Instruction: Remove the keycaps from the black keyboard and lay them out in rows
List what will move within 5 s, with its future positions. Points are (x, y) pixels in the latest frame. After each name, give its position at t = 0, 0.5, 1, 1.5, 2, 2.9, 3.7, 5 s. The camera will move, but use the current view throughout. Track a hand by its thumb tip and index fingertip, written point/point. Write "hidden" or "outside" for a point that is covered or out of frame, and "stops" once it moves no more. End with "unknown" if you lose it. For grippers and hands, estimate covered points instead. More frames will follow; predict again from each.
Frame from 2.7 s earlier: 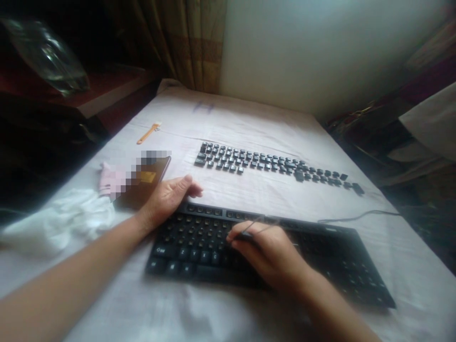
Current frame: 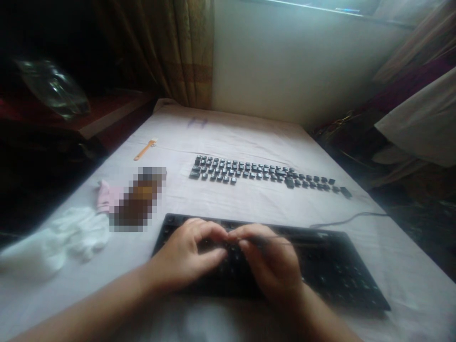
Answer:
wire keycap puller: (260, 241) (256, 249) (244, 247) hidden hidden (316, 178) (268, 225) (255, 246)
black keycap: (229, 241) (230, 238) (225, 236) (243, 179) stops
left hand: (222, 252)/(227, 242) (222, 245)/(227, 237) (218, 245)/(227, 230) (184, 203)/(190, 195) (184, 202)/(190, 198) (187, 202)/(190, 199) (190, 202)/(192, 199) (191, 203)/(194, 200)
right hand: (244, 240)/(234, 238) (243, 241)/(239, 237) (235, 238)/(227, 234) (246, 183)/(244, 179) (244, 183)/(241, 178) (317, 157)/(295, 175) (254, 236)/(252, 237) (242, 249)/(238, 255)

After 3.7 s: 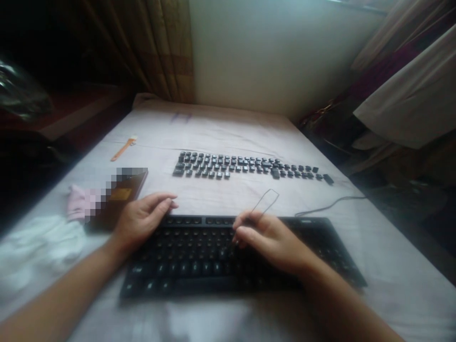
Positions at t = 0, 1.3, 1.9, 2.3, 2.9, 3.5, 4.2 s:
wire keycap puller: (249, 219) (236, 241) (248, 219) (246, 241) (262, 243) (235, 250) hidden
black keycap: hidden hidden (218, 243) (210, 248) (209, 240) (210, 245) (243, 175)
left hand: (171, 201)/(175, 198) (171, 202)/(177, 199) (179, 214)/(183, 207) (212, 259)/(214, 245) (207, 248)/(212, 234) (202, 251)/(217, 241) (165, 208)/(168, 186)
right hand: (235, 230)/(234, 231) (223, 245)/(220, 251) (234, 223)/(233, 225) (232, 243)/(220, 243) (246, 236)/(232, 238) (216, 247)/(215, 243) (244, 181)/(244, 177)

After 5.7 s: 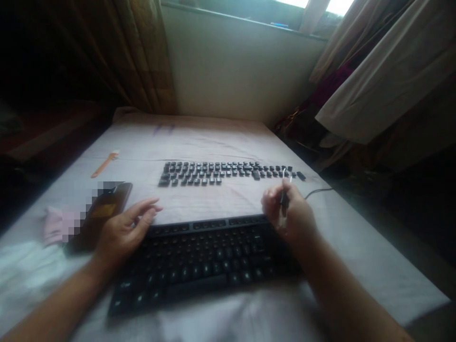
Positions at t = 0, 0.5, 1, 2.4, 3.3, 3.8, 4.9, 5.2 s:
wire keycap puller: (284, 198) (242, 218) (229, 233) (242, 224) (220, 255) hidden hidden hidden
black keycap: hidden hidden hidden (214, 242) (198, 249) (196, 248) (226, 180) (225, 181)
left hand: (156, 212)/(157, 201) (156, 212)/(158, 201) (156, 212)/(159, 202) (189, 245)/(190, 233) (199, 254)/(199, 249) (197, 251)/(198, 252) (152, 219)/(157, 208) (150, 217)/(155, 206)
right hand: (290, 168)/(275, 197) (228, 228)/(230, 227) (221, 244)/(218, 246) (229, 230)/(226, 231) (208, 251)/(201, 246) (200, 252)/(192, 248) (227, 183)/(225, 178) (231, 174)/(230, 175)

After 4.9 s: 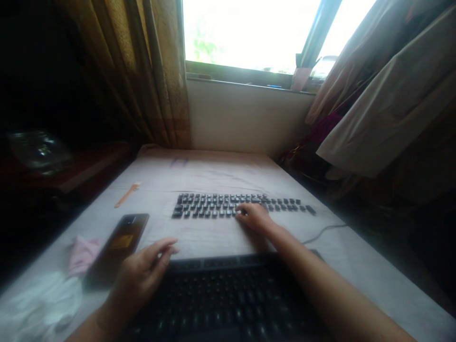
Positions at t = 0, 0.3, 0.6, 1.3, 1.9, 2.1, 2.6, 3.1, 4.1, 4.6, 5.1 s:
wire keycap puller: hidden hidden (284, 211) (258, 254) (254, 287) (249, 279) (255, 275) (266, 260) (266, 298) hidden hidden
black keycap: hidden hidden hidden hidden hidden hidden hidden (243, 280) (225, 295) (222, 290) (247, 216)
left hand: (170, 254)/(174, 242) (168, 252)/(173, 240) (171, 247)/(172, 239) (173, 244)/(171, 238) (173, 244)/(172, 239) (173, 244)/(171, 239) (173, 245)/(173, 241) (179, 252)/(178, 244) (223, 302)/(224, 296) (218, 295)/(224, 298) (170, 255)/(173, 243)
right hand: (237, 216)/(235, 211) (242, 208)/(240, 208) (283, 196)/(267, 213) (247, 267)/(248, 267) (243, 294)/(242, 299) (241, 290)/(240, 296) (244, 286)/(242, 291) (251, 265)/(250, 267) (249, 286)/(236, 289) (228, 296)/(222, 287) (249, 219)/(247, 215)

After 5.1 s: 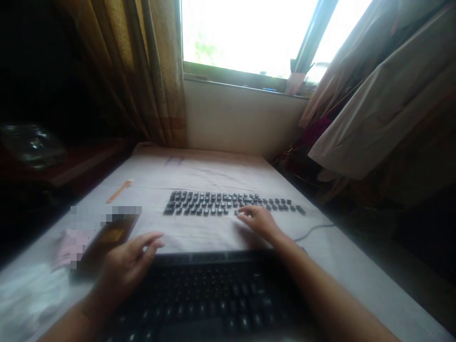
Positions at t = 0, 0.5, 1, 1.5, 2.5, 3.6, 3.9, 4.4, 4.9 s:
wire keycap puller: hidden hidden hidden (305, 227) (319, 229) (302, 230) (264, 244) (253, 259) (250, 273)
left hand: (158, 248)/(162, 236) (155, 241)/(158, 233) (151, 234)/(154, 230) (137, 244)/(145, 238) (139, 245)/(145, 242) (155, 237)/(166, 231) (154, 238)/(166, 233) (158, 242)/(167, 235) (161, 242)/(169, 237)
right hand: (239, 216)/(237, 213) (234, 213)/(232, 209) (244, 210)/(241, 210) (285, 218)/(283, 216) (303, 219)/(293, 222) (285, 226)/(280, 226) (250, 252)/(251, 251) (245, 269)/(242, 269) (242, 276)/(238, 280)

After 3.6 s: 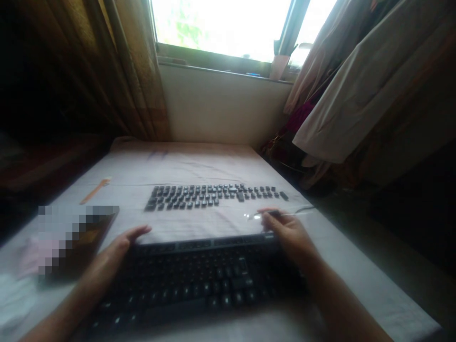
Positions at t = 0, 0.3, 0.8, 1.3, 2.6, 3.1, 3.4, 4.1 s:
wire keycap puller: (276, 216) (239, 233) (229, 248) (226, 262) (225, 256) (225, 255) (210, 268) hidden
black keycap: hidden hidden hidden hidden (192, 260) (190, 259) (188, 256) (225, 200)
left hand: (128, 236)/(144, 228) (126, 237)/(144, 230) (130, 240)/(146, 232) (134, 241)/(148, 234) (200, 269)/(203, 261) (193, 267)/(195, 263) (194, 262)/(193, 256) (166, 239)/(171, 221)
right hand: (259, 213)/(257, 214) (225, 242)/(228, 241) (221, 258)/(218, 259) (218, 265)/(214, 269) (212, 260)/(201, 259) (215, 254)/(202, 251) (196, 264)/(196, 255) (227, 205)/(225, 203)

